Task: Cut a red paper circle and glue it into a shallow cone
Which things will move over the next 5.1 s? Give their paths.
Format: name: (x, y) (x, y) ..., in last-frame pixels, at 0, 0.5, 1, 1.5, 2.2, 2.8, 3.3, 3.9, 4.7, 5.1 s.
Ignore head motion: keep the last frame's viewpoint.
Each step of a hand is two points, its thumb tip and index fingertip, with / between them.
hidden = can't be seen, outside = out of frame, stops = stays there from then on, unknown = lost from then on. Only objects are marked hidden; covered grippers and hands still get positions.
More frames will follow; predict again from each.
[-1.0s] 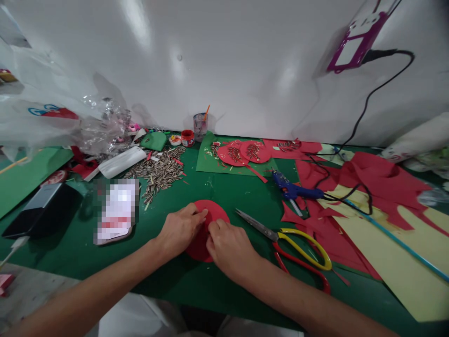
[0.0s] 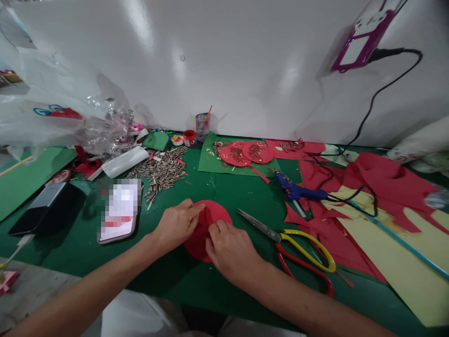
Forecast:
left hand: (195, 213)/(205, 208) (196, 217)/(207, 210) (193, 206)/(204, 201) (197, 195)/(198, 196) (211, 246)/(212, 226) (212, 248)/(212, 226) (210, 245)/(211, 222) (211, 249)/(207, 228) (211, 250)/(206, 231) (209, 246)/(206, 229)
right hand: (211, 237)/(211, 237) (213, 240)/(210, 237) (213, 245)/(211, 239) (216, 236)/(214, 231) (254, 198)/(253, 196) (245, 207)/(229, 197) (244, 201)/(237, 196) (222, 210)/(216, 202) (212, 217)/(205, 208) (222, 223)/(211, 212)

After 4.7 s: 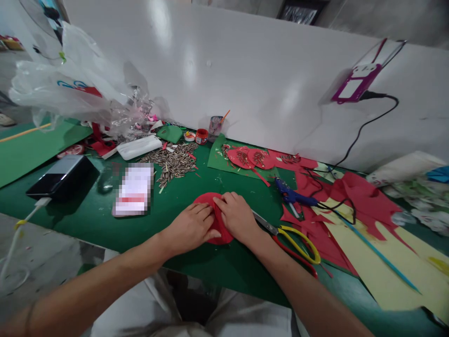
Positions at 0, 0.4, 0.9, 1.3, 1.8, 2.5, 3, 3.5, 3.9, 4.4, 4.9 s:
left hand: (219, 234)/(214, 218) (218, 230)/(215, 217) (204, 211)/(210, 208) (191, 206)/(191, 210) (210, 231)/(208, 231) (222, 250)/(216, 249) (225, 257)/(219, 254) (203, 237)/(204, 228) (218, 242)/(217, 219) (190, 223)/(194, 210) (191, 238)/(193, 224)
right hand: (220, 207)/(214, 200) (229, 214)/(219, 203) (220, 226)/(214, 220) (232, 219)/(224, 211) (237, 226)/(229, 222) (226, 258)/(220, 258) (232, 264)/(227, 270) (255, 258)/(245, 246) (229, 207)/(222, 200) (213, 245)/(211, 229) (236, 245)/(230, 230)

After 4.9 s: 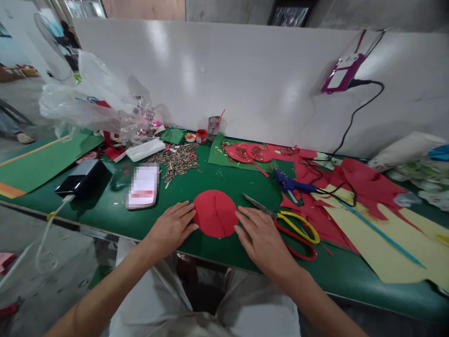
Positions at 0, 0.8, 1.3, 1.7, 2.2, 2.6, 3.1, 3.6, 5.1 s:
left hand: (196, 225)/(198, 213) (216, 223)/(219, 212) (212, 220)/(217, 210) (213, 219)/(217, 209) (214, 220)/(217, 209) (198, 218)/(202, 209) (213, 229)/(220, 220) (210, 230)/(215, 220) (209, 224)/(213, 212)
right hand: (237, 227)/(231, 215) (222, 238)/(216, 227) (222, 238)/(215, 228) (222, 240)/(216, 230) (228, 240)/(219, 229) (236, 239)/(226, 229) (222, 239)/(214, 229) (224, 236)/(215, 228) (218, 243)/(212, 231)

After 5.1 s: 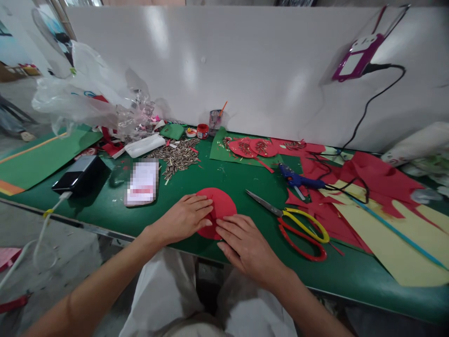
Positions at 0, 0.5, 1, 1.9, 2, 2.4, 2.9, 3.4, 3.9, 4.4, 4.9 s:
left hand: (211, 222)/(215, 210) (209, 225)/(214, 214) (207, 225)/(212, 213) (206, 228)/(212, 213) (205, 226)/(212, 212) (196, 200)/(208, 198) (198, 203)/(210, 201) (204, 203)/(209, 202) (201, 201)/(210, 198) (200, 208)/(209, 209) (195, 219)/(211, 214)

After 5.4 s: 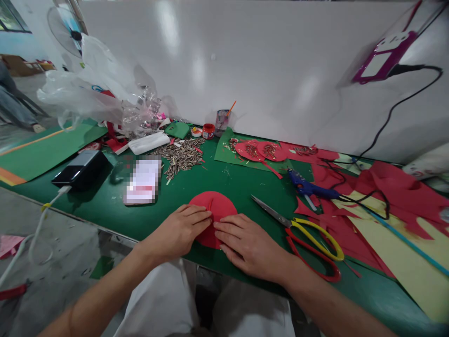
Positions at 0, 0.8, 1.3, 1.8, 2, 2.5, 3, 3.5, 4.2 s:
left hand: (197, 228)/(214, 222) (200, 220)/(215, 213) (199, 220)/(214, 213) (200, 233)/(218, 227) (202, 237)/(218, 231) (203, 237)/(218, 230) (205, 239)/(219, 233) stops
right hand: (223, 245)/(213, 236) (222, 245)/(213, 237) (223, 247)/(213, 238) (223, 247)/(214, 238) (224, 246)/(215, 239) (227, 247)/(217, 240) (229, 247)/(219, 240) (231, 247)/(224, 247) (230, 254)/(218, 252)

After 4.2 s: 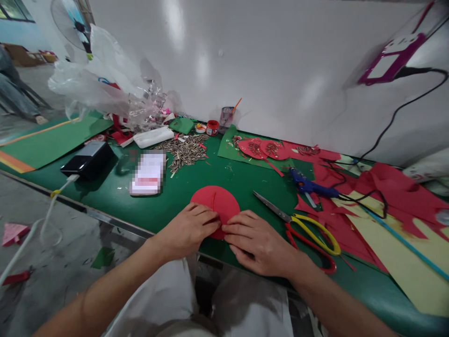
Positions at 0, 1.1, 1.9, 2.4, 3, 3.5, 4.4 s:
left hand: (209, 230)/(221, 226) (211, 232)/(219, 229) (169, 228)/(188, 221) (177, 225)/(192, 219) (201, 210)/(211, 214) (194, 207)/(202, 217) (200, 216)/(203, 224)

